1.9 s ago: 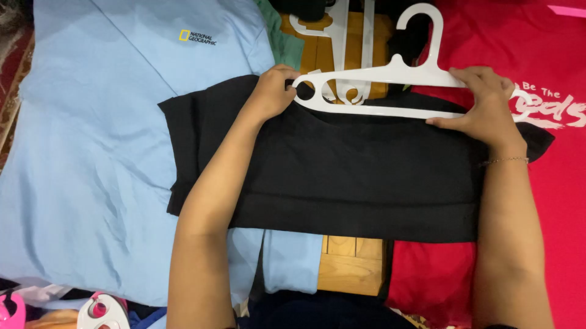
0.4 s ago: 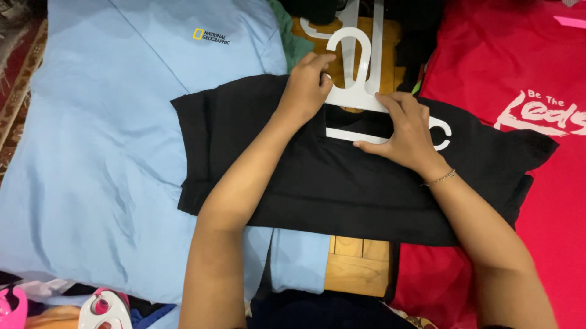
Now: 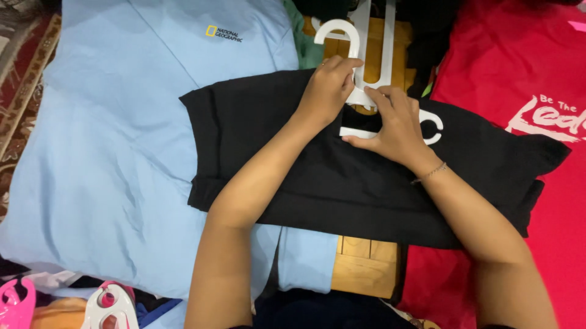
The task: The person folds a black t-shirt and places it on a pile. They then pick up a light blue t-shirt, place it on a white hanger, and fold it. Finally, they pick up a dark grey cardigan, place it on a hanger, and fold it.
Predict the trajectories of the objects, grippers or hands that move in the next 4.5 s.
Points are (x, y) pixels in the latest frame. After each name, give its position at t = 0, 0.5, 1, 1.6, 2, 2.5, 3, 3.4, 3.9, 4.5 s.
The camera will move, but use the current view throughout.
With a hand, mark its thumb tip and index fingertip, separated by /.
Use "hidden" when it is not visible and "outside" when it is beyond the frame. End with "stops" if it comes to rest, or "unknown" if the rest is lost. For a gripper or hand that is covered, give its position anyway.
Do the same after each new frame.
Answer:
black t-shirt: (362, 178) (362, 173) (357, 165) stops
white plastic hanger: (357, 95) (349, 88) (336, 77) (336, 73) (335, 75) (336, 78) (339, 85) (339, 87) (342, 92) (346, 97)
left hand: (349, 77)/(361, 63) (315, 81)/(309, 58) (303, 75)/(295, 72) (301, 74)/(292, 73) (298, 76)/(288, 76) (299, 80)/(288, 79) (301, 87)/(285, 83) (301, 88)/(285, 84) (305, 87)/(292, 85) (307, 87)/(297, 86)
right hand: (346, 140)/(366, 88) (345, 134)/(368, 93) (356, 128)/(356, 126) (363, 137)/(374, 139) (396, 133)/(402, 121) (429, 120)/(423, 113) (439, 114)/(426, 111) (437, 110)/(428, 103) (417, 114)/(408, 106) (373, 114)/(374, 105)

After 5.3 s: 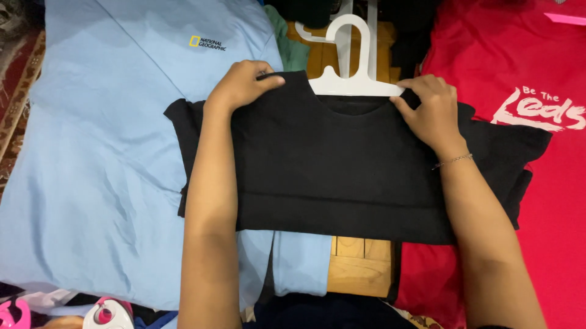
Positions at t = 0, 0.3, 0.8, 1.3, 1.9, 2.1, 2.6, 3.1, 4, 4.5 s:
black t-shirt: (346, 164) (346, 165) (347, 164) (349, 160) (347, 159) (353, 155) (347, 154) (386, 147) (508, 130) (550, 105)
white plastic hanger: (357, 86) (351, 87) (346, 86) (354, 78) (351, 74) (354, 71) (360, 74) (436, 69) outside outside
left hand: (282, 80)/(275, 87) (285, 95)/(266, 97) (284, 96)/(275, 94) (302, 126)/(302, 64) (303, 118)/(298, 65) (304, 116)/(299, 64) (303, 118)/(300, 66) (351, 117)/(358, 61) (500, 88)/(522, 28) (545, 31)/outside
right hand: (394, 97)/(399, 84) (399, 99)/(406, 75) (387, 136)/(395, 87) (398, 127)/(413, 81) (463, 102)/(480, 139) (469, 145)/(484, 140) (450, 184)/(451, 173) (501, 188)/(509, 159) outside outside

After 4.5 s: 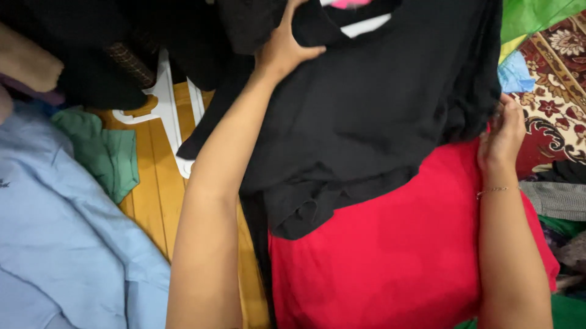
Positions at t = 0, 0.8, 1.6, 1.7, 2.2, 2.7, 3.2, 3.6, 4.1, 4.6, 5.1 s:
black t-shirt: (362, 105) (359, 106) (364, 103) (365, 103) (361, 113) (352, 108) (362, 118) (372, 136) (386, 171) (386, 180) (383, 187)
white plastic hanger: (363, 18) outside (346, 19) stops
left hand: (323, 48)/outside (297, 15)/(289, 23) (307, 54)/(310, 24) (307, 54)/(309, 24) (337, 84)/(345, 88) (313, 228)/(311, 196) (305, 245)/(318, 236) (316, 278)/(340, 281) outside outside outside
right hand: (512, 103)/(501, 95) (482, 113)/(488, 105) (557, 47)/(554, 53) (560, 33)/(555, 42) (453, 118)/(464, 117) (480, 122)/(485, 122) (563, 156)/(571, 149) outside outside outside outside

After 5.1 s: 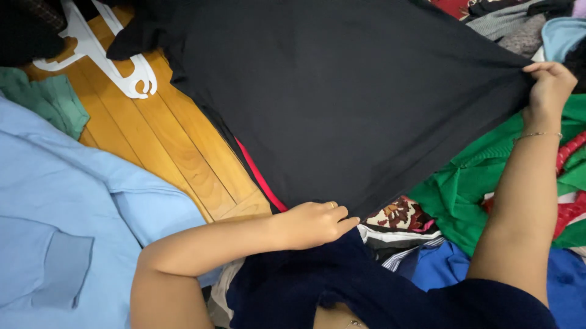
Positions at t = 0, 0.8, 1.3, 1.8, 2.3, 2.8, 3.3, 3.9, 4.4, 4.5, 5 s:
black t-shirt: (330, 82) (316, 70) (323, 66) (323, 66) (323, 66) (323, 66) (320, 55) (313, 47) (321, 52) (321, 50) (316, 43)
left hand: (331, 219)/(354, 219) (334, 158)/(342, 146) (267, 29)/(266, 10) outside outside (134, 17)/(135, 27) (139, 45)/(134, 61) (134, 25)/outside (232, 37)/outside (224, 34)/(220, 12) outside
right hand: (529, 75)/(527, 65) (436, 27)/(433, 17) outside outside outside outside (194, 10)/outside (197, 11)/outside outside outside outside

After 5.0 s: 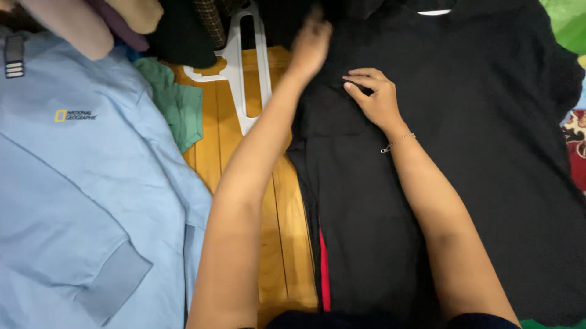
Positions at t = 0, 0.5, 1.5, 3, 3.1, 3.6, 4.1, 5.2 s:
black t-shirt: (435, 164) (437, 163) (380, 138) stops
light blue sweatshirt: (92, 192) (92, 192) (92, 192) (92, 192) (92, 192) (92, 192) (95, 227) (81, 233)
left hand: (327, 22)/(318, 9) (326, 46)/(323, 24) (321, 46)/(309, 13) (118, 130)/(100, 108) (100, 142)/(74, 121) (111, 150)/(78, 135) (106, 153)/(73, 134) (105, 150)/(73, 131)
right hand: (346, 84)/(345, 77) (412, 50)/(407, 52) (376, 82)/(410, 44) (177, 138)/(159, 117) (153, 148)/(137, 129) (93, 141)/(90, 113) (100, 60)/(100, 48) (74, 122)/(53, 117)

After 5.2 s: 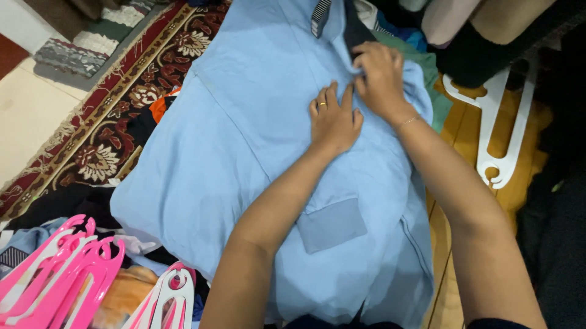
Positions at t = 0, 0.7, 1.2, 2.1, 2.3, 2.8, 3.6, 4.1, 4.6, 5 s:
dark grey cardigan: (357, 29) (357, 29) (373, 24) (380, 37) (380, 37) (380, 37) (380, 37) (380, 37) (380, 37) (393, 65)
left hand: (357, 112)/(349, 84) (326, 78)/(310, 64) (307, 85)/(297, 73) (339, 77)/(309, 65) (336, 86)/(306, 65) (336, 88)/(306, 64) (332, 90)/(304, 65) (329, 91)/(304, 67) (303, 92)/(272, 77) (299, 89)/(267, 76)
right hand: (360, 78)/(357, 68) (345, 94)/(340, 84) (404, 35)/(417, 18) (401, 69)/(406, 59) (404, 79)/(408, 76) (402, 92)/(413, 89) (424, 132)/(425, 123) (401, 181)/(407, 175) (414, 112)/(421, 111) (408, 130)/(404, 135)

